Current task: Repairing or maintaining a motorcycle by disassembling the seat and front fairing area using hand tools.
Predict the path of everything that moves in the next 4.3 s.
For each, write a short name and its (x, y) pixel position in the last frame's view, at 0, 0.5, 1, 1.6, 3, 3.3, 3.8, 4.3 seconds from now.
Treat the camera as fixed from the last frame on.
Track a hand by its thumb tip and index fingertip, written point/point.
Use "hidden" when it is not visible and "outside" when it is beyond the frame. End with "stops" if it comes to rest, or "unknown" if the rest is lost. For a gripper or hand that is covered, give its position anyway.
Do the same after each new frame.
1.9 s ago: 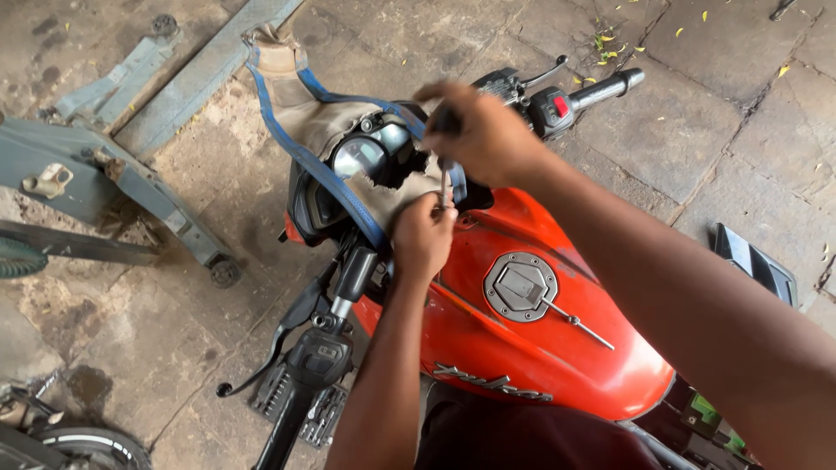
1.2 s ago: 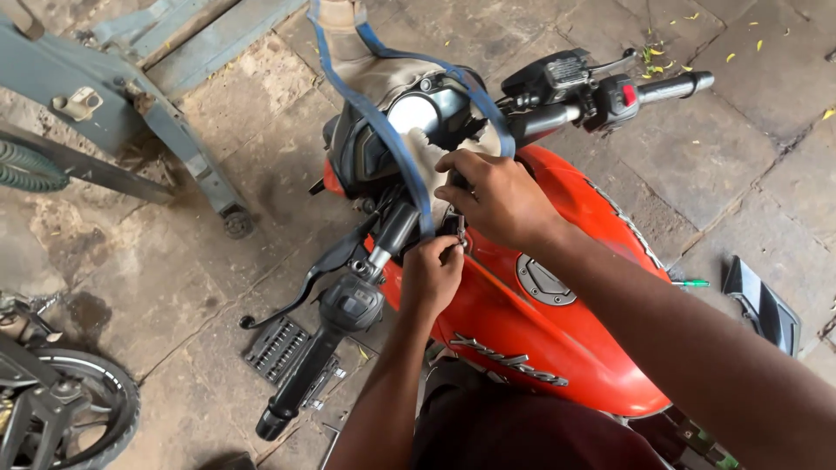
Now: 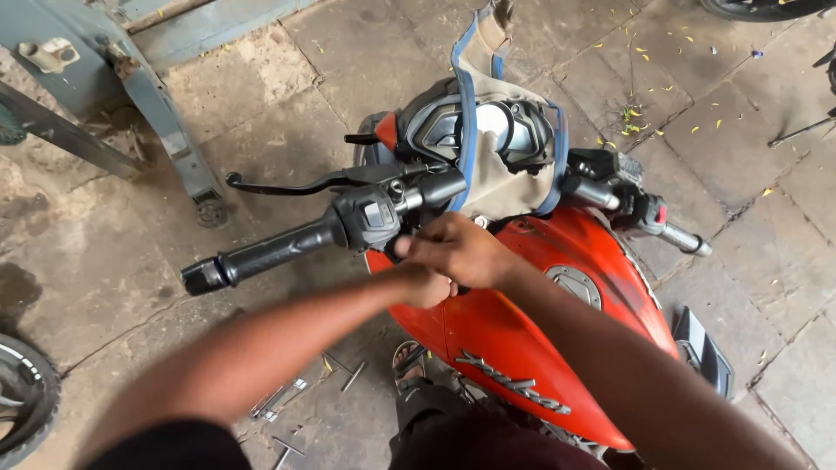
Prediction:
black-handled socket driver: (425, 248) (485, 223) (480, 223) (470, 231) (473, 236) (490, 224) (505, 222) (510, 228)
left hand: (448, 274)/(453, 280) (483, 257)/(485, 250) (479, 260)/(479, 259) (488, 264)/(481, 260) (491, 272)/(482, 263) (497, 267)/(489, 268) (503, 267)/(496, 270) (509, 275)/(502, 269)
right hand: (405, 252)/(433, 274) (480, 172)/(481, 209) (434, 217)/(451, 239) (442, 224)/(462, 224) (448, 234)/(457, 233) (452, 245)/(465, 247) (466, 230)/(475, 237) (473, 229)/(483, 235)

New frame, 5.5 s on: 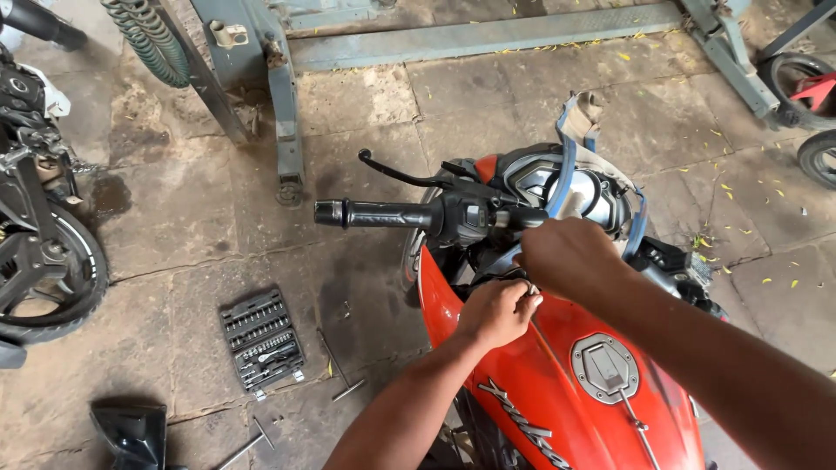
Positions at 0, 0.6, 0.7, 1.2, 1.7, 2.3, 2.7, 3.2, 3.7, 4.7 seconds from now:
black-handled socket driver: (537, 274) (538, 281) (542, 283) (530, 265) (542, 263) (544, 272) (549, 269) (544, 258) (547, 259) (522, 265)
left hand: (540, 296)/(529, 299) (541, 301)/(538, 302) (544, 301)/(541, 302) (535, 304)/(530, 309) (544, 306)/(534, 311) (547, 308)/(542, 304) (555, 309)/(545, 304) (554, 312)/(544, 304) (548, 307)/(543, 295) (535, 314)/(524, 307)
right hand: (518, 271)/(548, 263) (513, 276)/(561, 274) (518, 268)/(559, 272) (508, 271)/(529, 266) (516, 253)/(528, 269) (528, 230)/(530, 266) (538, 240)/(541, 251) (535, 254)/(539, 253) (536, 249)/(537, 249) (512, 266)/(519, 257)

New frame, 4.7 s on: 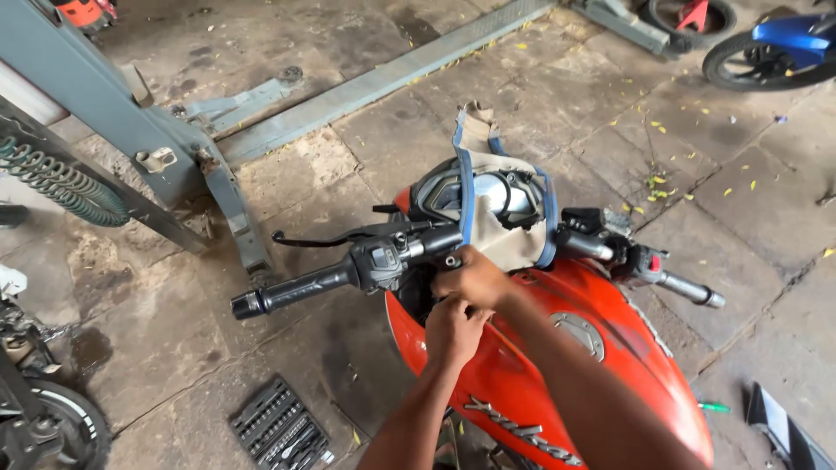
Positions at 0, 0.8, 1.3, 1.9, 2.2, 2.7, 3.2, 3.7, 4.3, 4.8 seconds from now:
black-handled socket driver: (453, 266) (485, 258) (484, 268) (475, 270) (470, 251) (468, 242) (465, 257) (474, 239) (458, 241) (464, 260)
left hand: (482, 307)/(472, 304) (494, 302)/(487, 298) (494, 310)/(486, 303) (490, 311)/(482, 311) (491, 295)/(479, 294) (484, 296)/(469, 281) (476, 308)/(471, 299) (480, 294)/(471, 298) (475, 298)/(472, 295) (480, 293)/(473, 288)
right hand: (441, 272)/(448, 260) (454, 265)/(471, 249) (453, 260)/(472, 260) (450, 258)/(462, 259) (441, 264)/(454, 268) (438, 243)/(443, 250) (434, 257)/(444, 250) (431, 248)/(446, 249) (432, 248)/(441, 240) (433, 267)/(444, 261)

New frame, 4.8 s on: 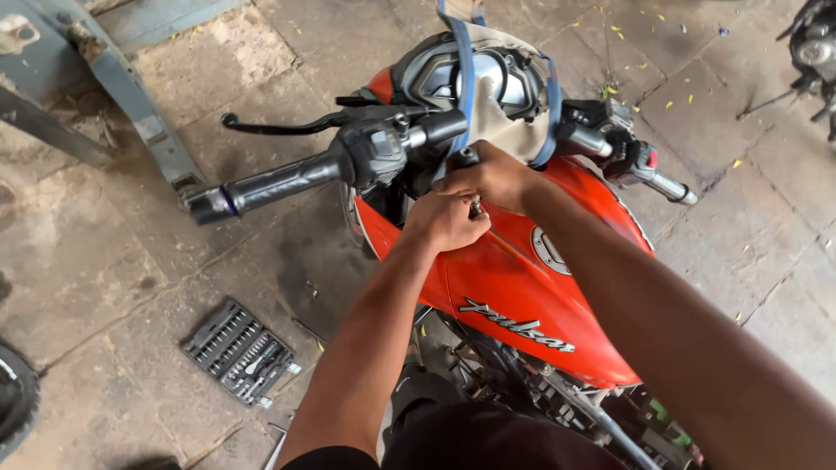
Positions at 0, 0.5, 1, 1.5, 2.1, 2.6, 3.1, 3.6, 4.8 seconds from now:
black-handled socket driver: (469, 176) (474, 172) (459, 154) (472, 164) (484, 180) (481, 184) (477, 185) (478, 183) (459, 165)
left hand: (482, 213)/(472, 208) (488, 213)/(470, 215) (487, 204)/(476, 201) (481, 206)/(478, 210) (496, 201)/(485, 202) (488, 203)/(490, 206) (487, 204)/(489, 201) (486, 200)/(492, 195) (480, 210)/(469, 215)
right hand: (440, 183)/(451, 177) (442, 176)/(452, 183) (440, 174)/(449, 170) (433, 156)/(453, 168) (466, 181)/(498, 165) (461, 190)/(502, 168) (460, 186)/(484, 175) (479, 183)/(476, 176) (444, 131)/(454, 165)

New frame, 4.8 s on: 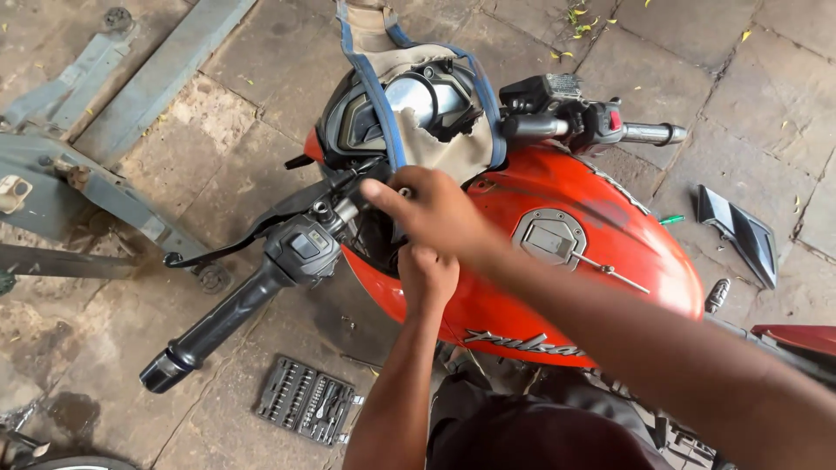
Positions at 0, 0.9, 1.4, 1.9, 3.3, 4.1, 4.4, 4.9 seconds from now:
black-handled socket driver: (409, 204) (429, 216) (426, 214) (427, 213) (405, 212) (412, 199) (393, 207) (435, 179)
left hand: (453, 228)/(446, 234) (456, 228)/(450, 228) (453, 225)/(449, 225) (459, 224)/(442, 218) (451, 238)/(442, 229) (452, 231)/(437, 232) (454, 235)/(432, 227) (459, 227)/(445, 231)
right hand: (368, 198)/(396, 219) (382, 208)/(409, 220) (386, 219)/(420, 221) (393, 221)/(421, 222) (380, 207)/(385, 212) (402, 223)/(391, 184) (412, 223)/(390, 194) (443, 183)/(426, 162)

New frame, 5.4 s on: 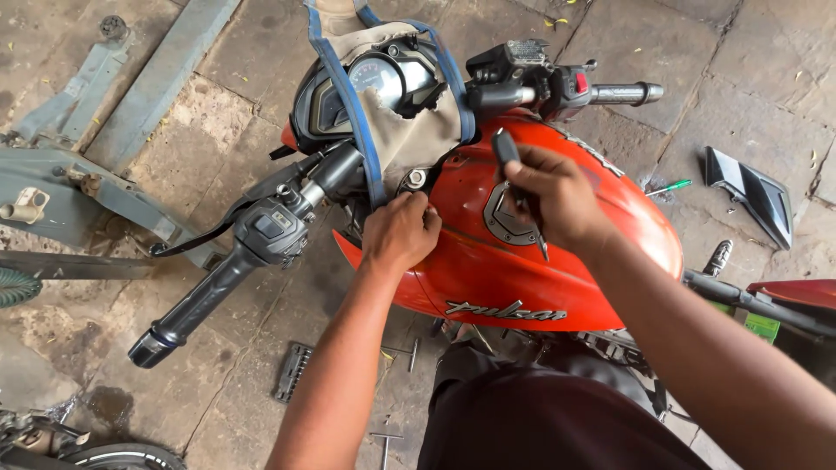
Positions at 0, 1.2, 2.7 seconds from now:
black-handled socket driver: (519, 187) (503, 205) (534, 191)
small metal bolt: hidden (412, 209) (370, 301)
left hand: (433, 208)/(420, 212) (406, 203)/(417, 223) (364, 307)/(367, 302)
right hand: (513, 165)/(499, 162) (481, 186)/(479, 179) (508, 182)/(510, 177)

